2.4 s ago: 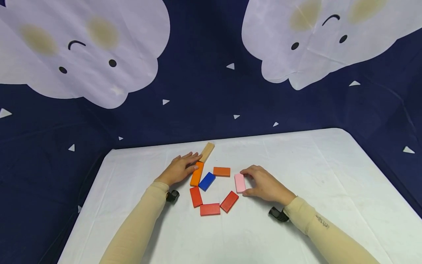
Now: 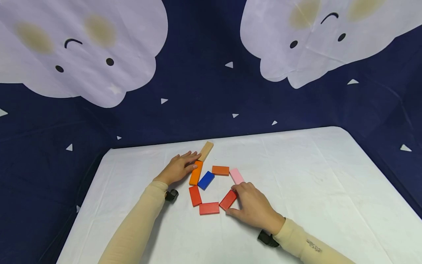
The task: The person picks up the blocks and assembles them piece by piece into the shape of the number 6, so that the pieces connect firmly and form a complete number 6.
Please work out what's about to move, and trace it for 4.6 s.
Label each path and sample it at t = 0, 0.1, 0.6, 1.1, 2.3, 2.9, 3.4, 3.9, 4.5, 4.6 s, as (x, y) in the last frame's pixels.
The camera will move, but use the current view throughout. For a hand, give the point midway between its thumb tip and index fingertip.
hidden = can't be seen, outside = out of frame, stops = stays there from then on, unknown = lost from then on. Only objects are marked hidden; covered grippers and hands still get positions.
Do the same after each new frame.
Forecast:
red block: (228, 200) (228, 200) (232, 200) (236, 197) (234, 196) hidden hidden (232, 198) stops
light red block: (209, 208) (209, 208) (209, 208) (209, 208) (209, 208) (209, 208) (213, 210) (218, 207) stops
right hand: (230, 200) (229, 201) (234, 201) (238, 199) (231, 197) (215, 209) (219, 209) (223, 204) stops

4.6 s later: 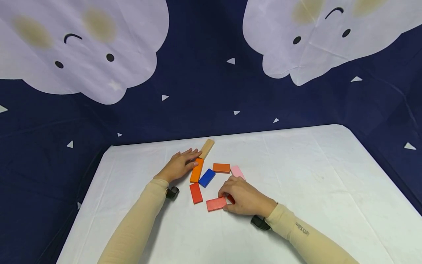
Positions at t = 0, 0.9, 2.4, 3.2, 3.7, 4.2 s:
right hand: (223, 204) (222, 203) (200, 193) (214, 178) (251, 158) (267, 160)

